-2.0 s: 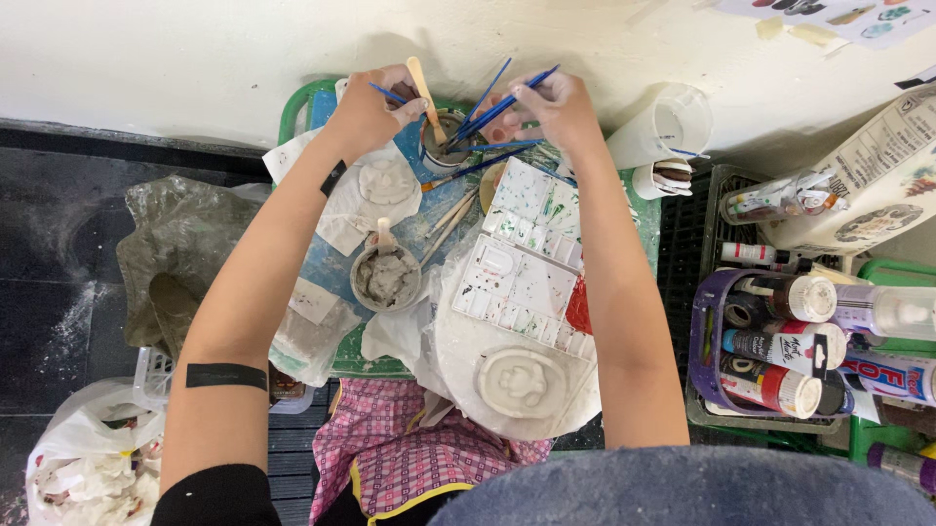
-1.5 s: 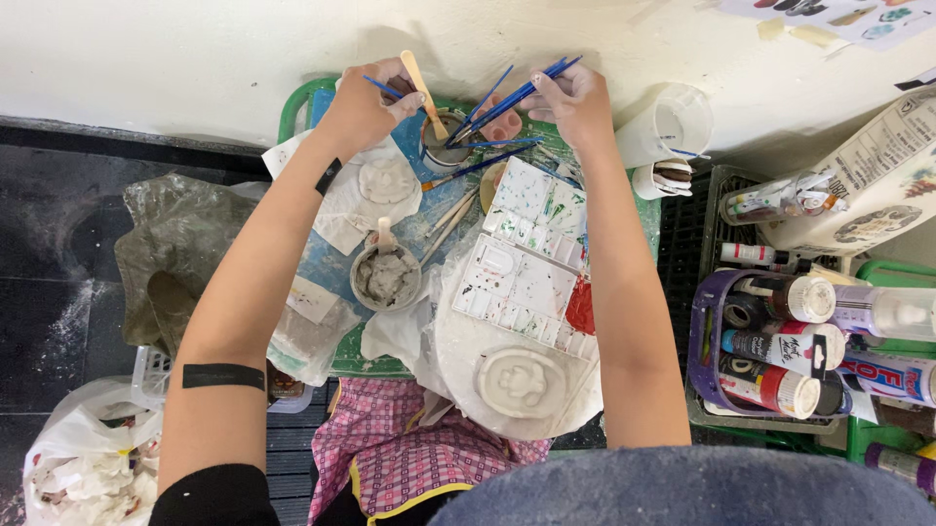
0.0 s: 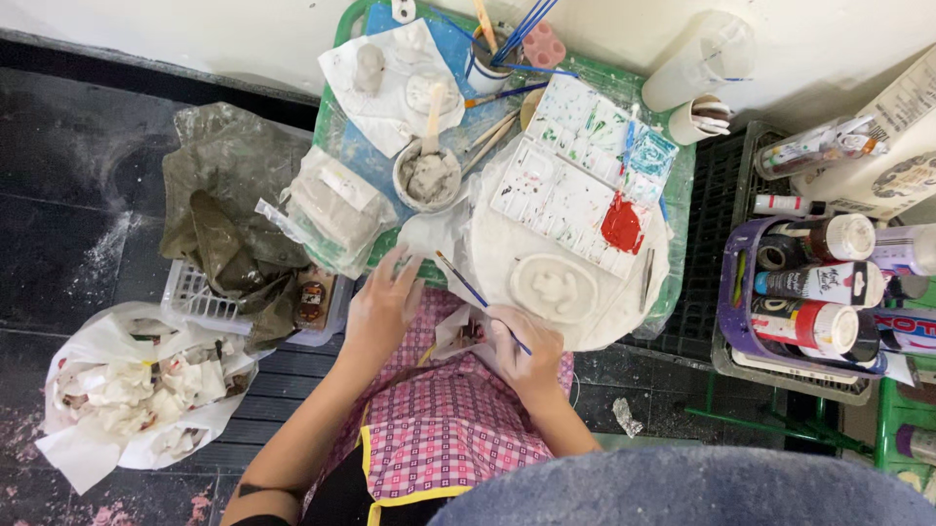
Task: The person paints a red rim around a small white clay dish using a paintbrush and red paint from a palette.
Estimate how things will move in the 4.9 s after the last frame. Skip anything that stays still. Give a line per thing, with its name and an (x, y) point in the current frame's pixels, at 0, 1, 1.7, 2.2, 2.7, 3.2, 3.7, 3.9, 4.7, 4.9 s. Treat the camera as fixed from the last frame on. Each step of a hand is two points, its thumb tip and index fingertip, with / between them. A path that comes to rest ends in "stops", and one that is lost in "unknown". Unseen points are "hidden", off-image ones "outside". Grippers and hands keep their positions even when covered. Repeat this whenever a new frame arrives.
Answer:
blue-handled paintbrush: (483, 302) (445, 313) (451, 296) (667, 319) (657, 299) (662, 297) (671, 293) (669, 297) (635, 309) (656, 313)
left hand: (419, 283)/(416, 256) (407, 276)/(399, 254) (399, 264)/(396, 252) (473, 288)/(466, 252) (540, 338)/(543, 262) (535, 334)/(540, 261) (536, 335)/(535, 258) (537, 337)/(534, 260) (526, 336)/(524, 258) (522, 337)/(522, 262)
right hand: (502, 319)/(496, 311) (449, 332)/(450, 320) (465, 306)/(470, 310) (684, 327)/(681, 325) (674, 311)/(664, 298) (674, 307)/(666, 292) (682, 302)/(675, 292) (678, 300)/(673, 295) (637, 312)/(633, 303) (660, 312)/(653, 306)

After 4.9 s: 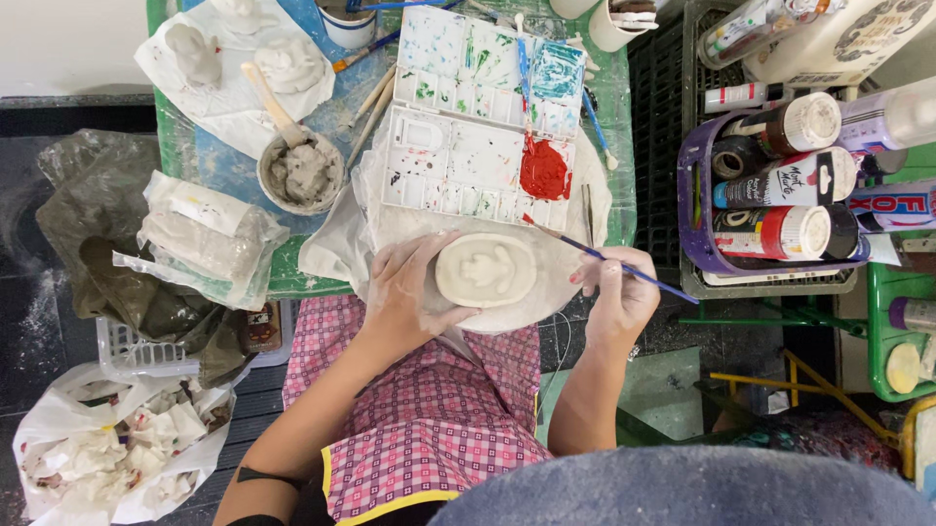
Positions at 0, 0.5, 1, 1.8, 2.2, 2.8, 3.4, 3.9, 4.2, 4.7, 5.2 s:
blue-handled paintbrush: (610, 260) (626, 270) (625, 275) (620, 275) (611, 273) (603, 276) (602, 276) (603, 276) (605, 277) (603, 279) (579, 276)
left hand: (471, 316)/(451, 237) (466, 317)/(447, 252) (468, 316)/(448, 251) (469, 315)/(454, 254) (471, 314)/(458, 257) (469, 315)/(471, 258) (459, 311)/(462, 256) (459, 279)/(470, 266) (461, 275)/(470, 261) (463, 291)/(469, 259) (470, 320)/(449, 240)
right hand: (613, 259)/(606, 254) (634, 272)/(625, 263) (635, 281)/(623, 269) (630, 278)/(620, 268) (619, 276)/(610, 267) (608, 277)/(601, 270) (608, 278)/(601, 268) (611, 277)/(603, 268) (612, 279)/(604, 270) (611, 281)/(602, 271) (582, 272)/(574, 266)

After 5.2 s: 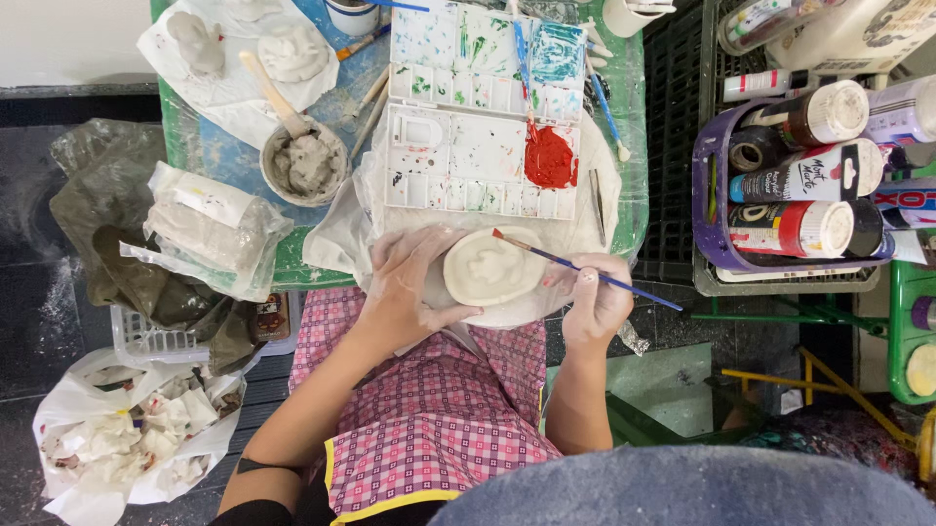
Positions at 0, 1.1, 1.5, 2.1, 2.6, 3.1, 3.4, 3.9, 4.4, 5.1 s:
blue-handled paintbrush: (586, 272) (563, 255) (561, 257) (590, 247) (603, 248) (589, 245) (590, 244) (601, 253) (590, 262) (576, 274)
right hand: (589, 268)/(582, 261) (563, 251)/(552, 247) (564, 251)/(553, 249) (584, 240)/(573, 237) (595, 238)/(582, 237) (583, 238)/(572, 235) (583, 236)/(571, 235) (595, 247)/(581, 243) (579, 254)/(564, 249) (566, 266)/(553, 261)

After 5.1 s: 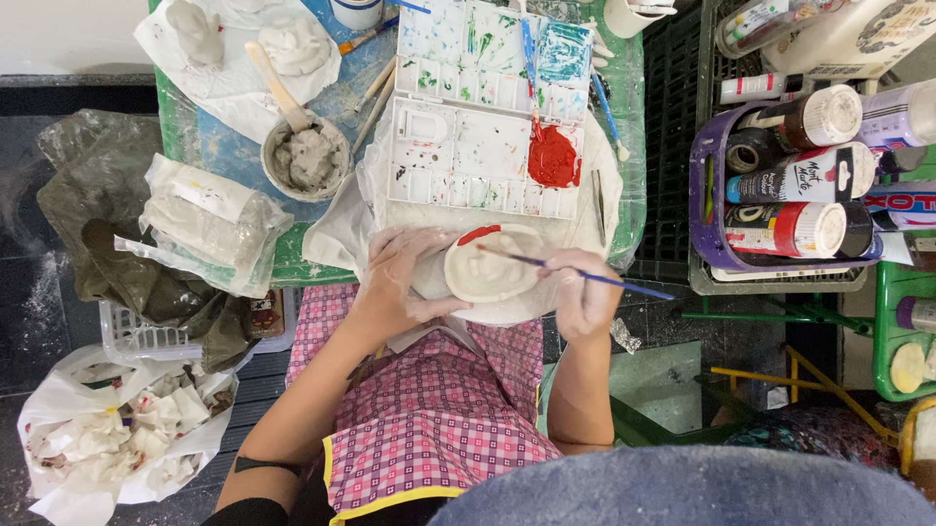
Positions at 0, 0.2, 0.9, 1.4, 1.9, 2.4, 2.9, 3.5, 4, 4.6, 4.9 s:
blue-handled paintbrush: (576, 272) (556, 267) (578, 260) (563, 275) (560, 284) (569, 269) (590, 215) (591, 207) (591, 213) (556, 232) (607, 228)
left hand: (464, 309)/(443, 239) (463, 308)/(442, 240) (451, 289)/(431, 227) stops
right hand: (566, 264)/(553, 259) (545, 261)/(534, 257) (538, 246)/(554, 245) (530, 246)/(540, 249) (528, 253)/(533, 253) (543, 243)/(548, 248) (558, 197)/(554, 203) (559, 187)/(553, 198) (563, 196)/(559, 204) (528, 218)/(529, 224) (580, 209)/(577, 215)

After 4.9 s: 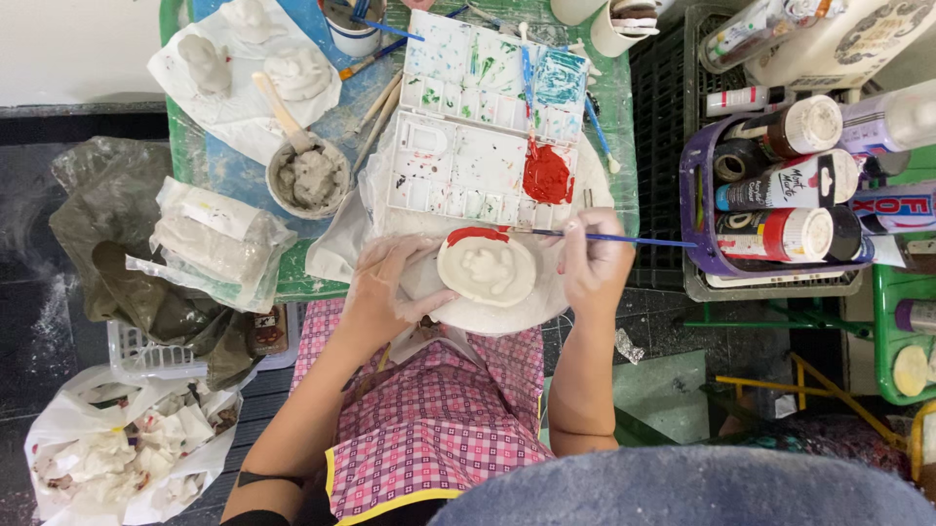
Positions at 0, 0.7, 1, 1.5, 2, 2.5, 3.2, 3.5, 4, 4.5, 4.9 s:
blue-handled paintbrush: (600, 237) (593, 247) (593, 245) (610, 239) (608, 256) (621, 244) (622, 238) (613, 236) (628, 268) (609, 293) (593, 295)
left hand: (451, 299)/(430, 244) (451, 296)/(430, 242) (452, 296)/(431, 242) (450, 296)/(431, 241) (450, 295)/(429, 240) (448, 296)/(421, 236) (437, 288)/(412, 240) (436, 284)/(411, 244) (439, 288)/(418, 244) stops
right hand: (573, 219)/(570, 224) (571, 229)/(565, 235) (568, 225)/(566, 232) (590, 219)/(579, 229) (584, 236)/(576, 244) (609, 229)/(609, 227) (596, 206)/(591, 205) (594, 211)/(590, 207) (614, 246)/(598, 242) (591, 272)/(573, 268) (568, 270)/(555, 267)

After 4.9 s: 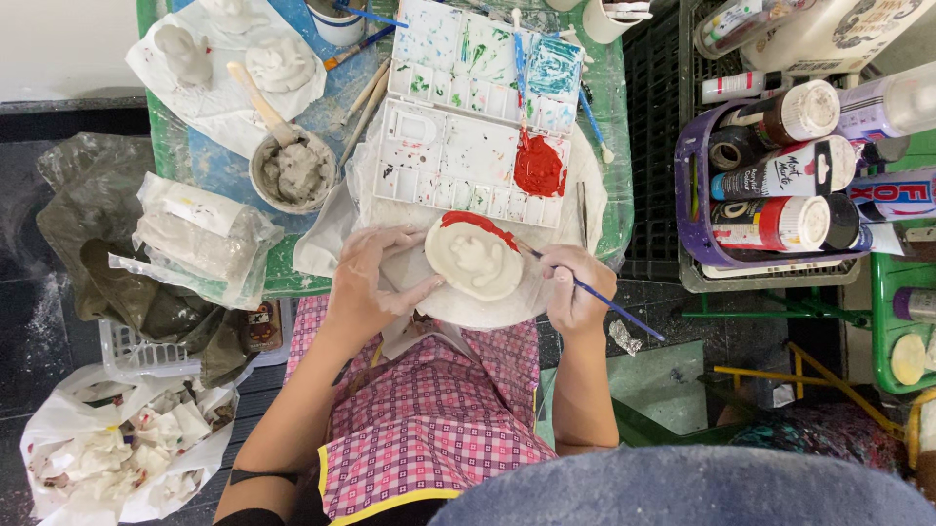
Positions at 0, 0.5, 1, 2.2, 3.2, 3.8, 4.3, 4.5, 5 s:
blue-handled paintbrush: (588, 288) (588, 292) (605, 299) (603, 319) (612, 320) (623, 317) (603, 292) (607, 295) (613, 287)
left hand: (438, 282)/(410, 241) (439, 282)/(409, 241) (438, 282)/(410, 241) (447, 292)/(417, 244) (473, 305)/(468, 209) (453, 291)/(439, 256) (459, 307)/(446, 292) (459, 303)/(445, 294) (460, 299)/(444, 290)
right hand: (563, 263)/(550, 260) (561, 266)/(549, 263) (579, 272)/(562, 273) (582, 290)/(566, 286) (592, 292)/(573, 285) (605, 288)/(579, 285) (584, 267)/(576, 263) (585, 267)/(567, 265) (587, 257)/(570, 259)

